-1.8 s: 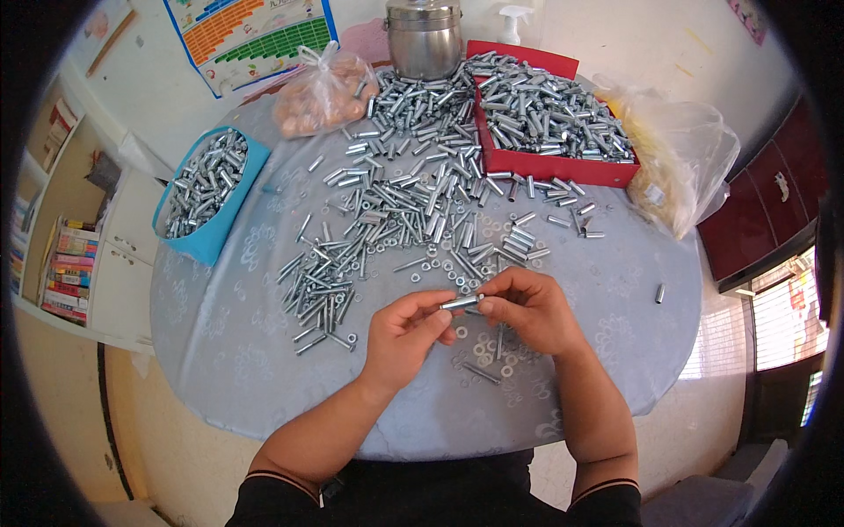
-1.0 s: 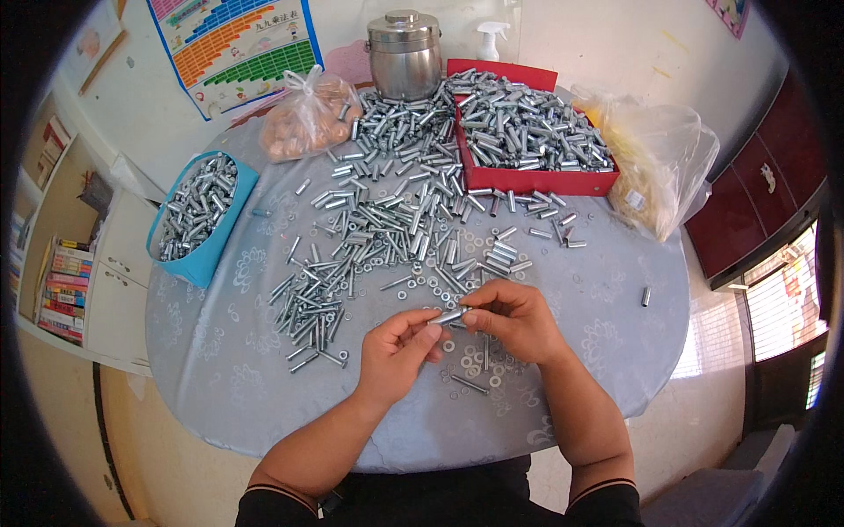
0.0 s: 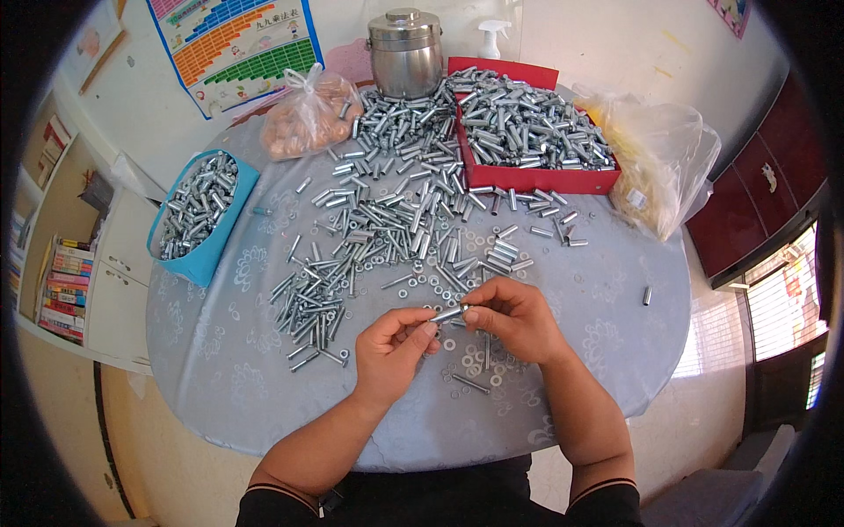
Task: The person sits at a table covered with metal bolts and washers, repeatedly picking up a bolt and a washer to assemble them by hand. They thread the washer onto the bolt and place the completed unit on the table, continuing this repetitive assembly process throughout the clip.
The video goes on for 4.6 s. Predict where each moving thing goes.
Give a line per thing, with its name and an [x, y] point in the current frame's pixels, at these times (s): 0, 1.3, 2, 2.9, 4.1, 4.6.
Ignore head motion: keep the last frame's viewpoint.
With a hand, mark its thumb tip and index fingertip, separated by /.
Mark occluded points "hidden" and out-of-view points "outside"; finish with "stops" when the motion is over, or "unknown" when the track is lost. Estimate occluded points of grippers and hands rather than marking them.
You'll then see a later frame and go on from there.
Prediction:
left hand: [429, 327]/[431, 314] [413, 316]/[415, 300] [410, 318]/[414, 303] [419, 322]/[420, 301] [401, 314]/[411, 292] [413, 321]/[405, 274]
right hand: [468, 316]/[465, 305] [551, 240]/[530, 224] [539, 248]/[522, 255] [493, 294]/[495, 288] [520, 276]/[519, 258] [507, 274]/[501, 254]

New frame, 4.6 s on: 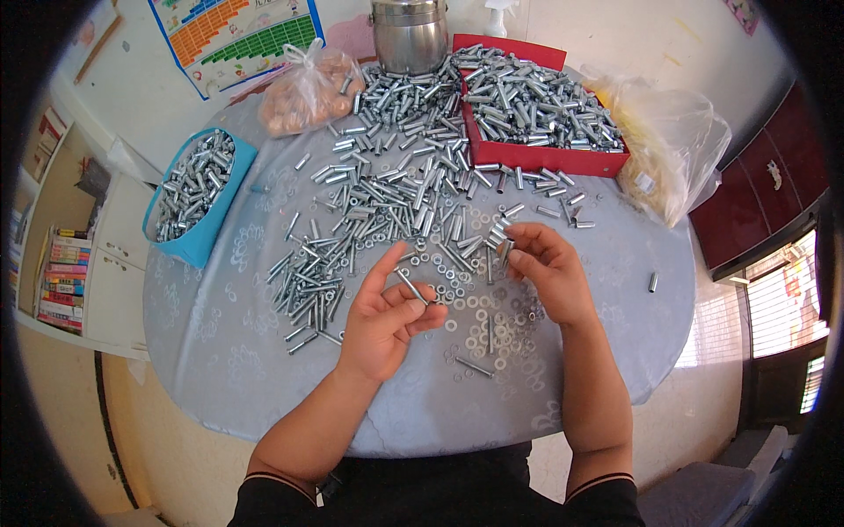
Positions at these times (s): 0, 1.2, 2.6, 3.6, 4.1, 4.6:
silver threaded bolt: [411, 286] [425, 293] [444, 291] [438, 289] [448, 293] [449, 295]
silver metal sleeve: [506, 252] [499, 265] [447, 291] [438, 289] [447, 293] [448, 295]
flat metal washer: hidden hidden hidden [495, 283] [468, 287] [463, 291]
left hand: [415, 302]/[407, 252] [406, 290]/[414, 275] [425, 300]/[435, 277] [422, 297]/[428, 283] [430, 302]/[437, 288] [433, 304]/[440, 289]
right hand: [513, 253]/[507, 233] [514, 262]/[501, 245] [474, 297]/[467, 279] [505, 292]/[506, 281] [478, 299]/[480, 289] [474, 295]/[476, 287]

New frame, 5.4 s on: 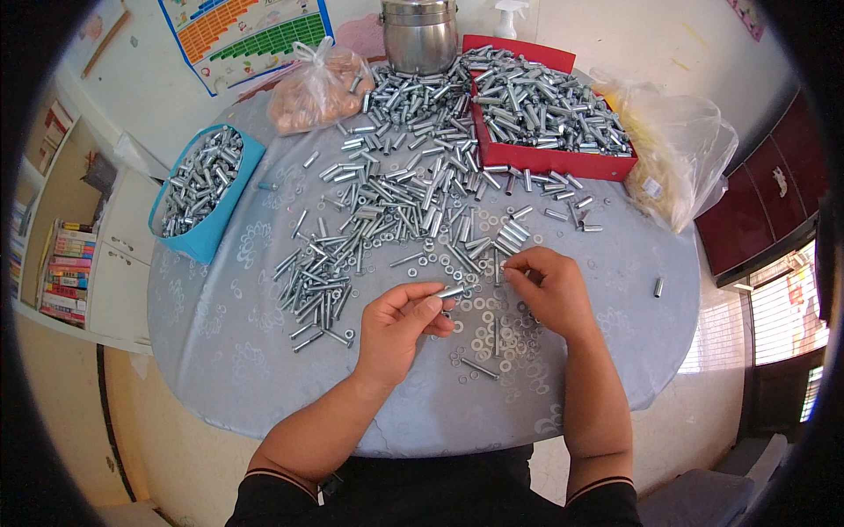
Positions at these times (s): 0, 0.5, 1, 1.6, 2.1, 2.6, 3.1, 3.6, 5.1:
silver threaded bolt: [451, 292] [450, 291] [450, 292] [455, 293] [457, 297] [443, 285] [436, 281] [439, 282] hidden
silver metal sleeve: [450, 292] [448, 291] [450, 292] [453, 293] [457, 297] [443, 285] [436, 281] [439, 282] hidden
flat metal washer: [464, 289] [461, 287] [463, 288] [468, 289] [471, 294] [455, 281] [448, 278] [451, 278] hidden
small spring washer: hidden hidden [494, 305] [476, 287] [475, 293] hidden hidden hidden hidden
left hand: [433, 300]/[440, 285] [431, 300]/[439, 287] [433, 300]/[440, 288] [437, 302]/[444, 289] [440, 304]/[447, 289] [425, 296]/[433, 282] [418, 292]/[424, 278] [421, 292]/[426, 278] unknown
right hand: [514, 275]/[514, 268] [509, 298]/[506, 288] [503, 303]/[502, 295] [483, 294]/[483, 282] [480, 301]/[478, 286] [498, 289]/[499, 278] [509, 276]/[511, 266] [477, 298]/[480, 288] [481, 292]/[482, 306]

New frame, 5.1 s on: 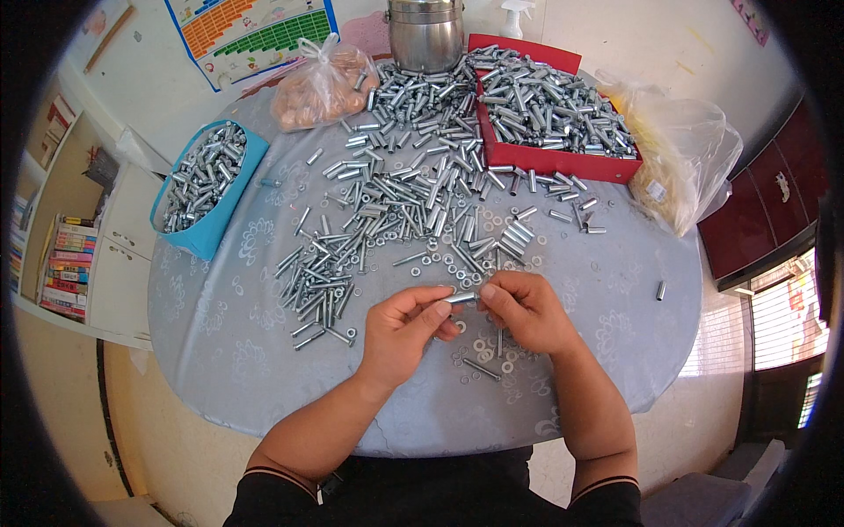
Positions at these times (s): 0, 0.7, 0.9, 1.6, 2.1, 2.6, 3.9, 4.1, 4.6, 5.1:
right hand: [484, 293]/[485, 306] [486, 290]/[483, 284] [483, 292]/[481, 289] [479, 293]/[482, 288] [479, 304]/[482, 296] [479, 301]/[484, 300] [479, 302]/[478, 291] [478, 298]/[475, 287] [586, 213]/[556, 196] [552, 232]/[526, 236]

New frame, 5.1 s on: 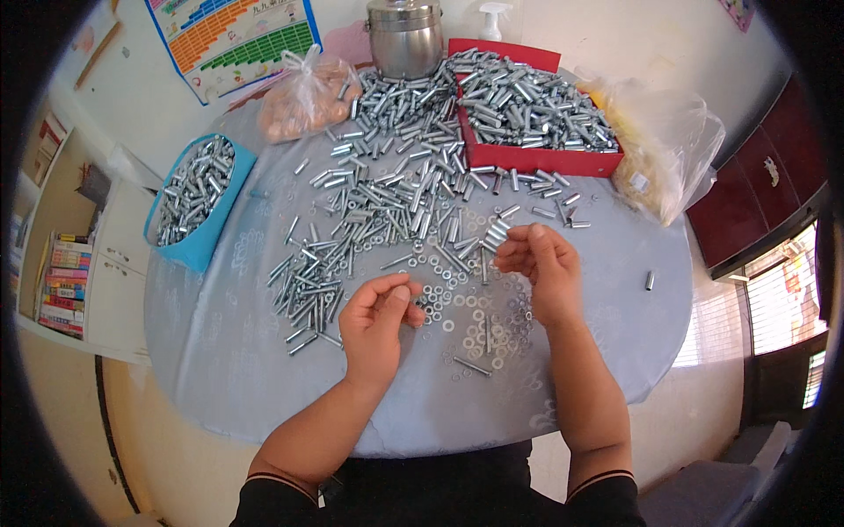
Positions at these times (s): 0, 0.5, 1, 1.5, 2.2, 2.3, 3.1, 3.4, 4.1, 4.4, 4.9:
silver threaded bolt: [472, 365] [472, 365] [384, 322] [399, 312] [423, 298] [418, 292] [424, 290] [445, 290] [417, 277] [422, 280] [437, 287]
silver threaded bolt: [488, 333] [488, 333] [481, 356] [448, 320] [436, 307] stops
silver metal sleeve: hidden [495, 250] [495, 250] [495, 250] [490, 255] [488, 259] [447, 291] [446, 290] [417, 277] [422, 280] [436, 287]
left hand: [401, 293]/[407, 279] [445, 327]/[449, 305] [475, 366]/[486, 353] [445, 327]/[445, 317] [417, 298]/[414, 272] [405, 293]/[403, 273] [411, 294]/[408, 280] [429, 306]/[431, 282] [399, 287]/[402, 273] [405, 289]/[406, 276] [419, 297]/[421, 285]
right hand: [534, 229]/[509, 235] [537, 226]/[516, 238] [568, 216]/[546, 226] [528, 234]/[530, 234] [502, 268]/[502, 249] [499, 270]/[498, 251] [470, 301]/[466, 284] [466, 297]/[468, 282] [470, 302]/[473, 291] [468, 301]/[470, 291] [467, 289]/[469, 284]

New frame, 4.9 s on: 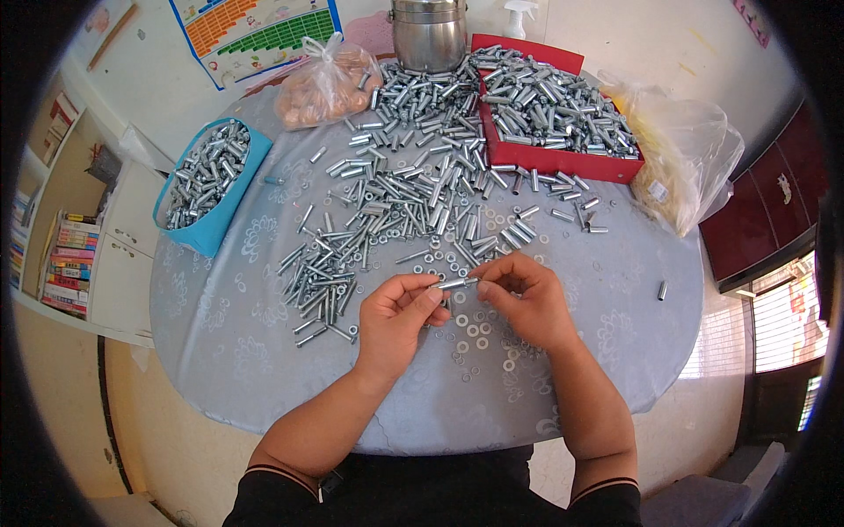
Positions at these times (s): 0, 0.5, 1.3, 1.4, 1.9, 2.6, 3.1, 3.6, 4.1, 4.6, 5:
flat metal washer: [476, 279] [473, 287] [464, 281] [468, 282] [468, 281] [465, 282] [455, 275] [455, 276] [456, 275] [458, 277] [467, 282]
small hex nut: hidden hidden hidden hidden hidden hidden hidden hidden hidden [491, 269] [474, 281]
right hand: [483, 287]/[486, 282] [479, 295]/[481, 279] [491, 292]/[494, 285] [492, 285]/[495, 278] [483, 291]/[485, 283] [502, 268]/[497, 264] [528, 274]/[525, 264] [528, 271]/[525, 263] [499, 274]/[492, 262] [498, 279]/[498, 262] [482, 288]/[480, 275]

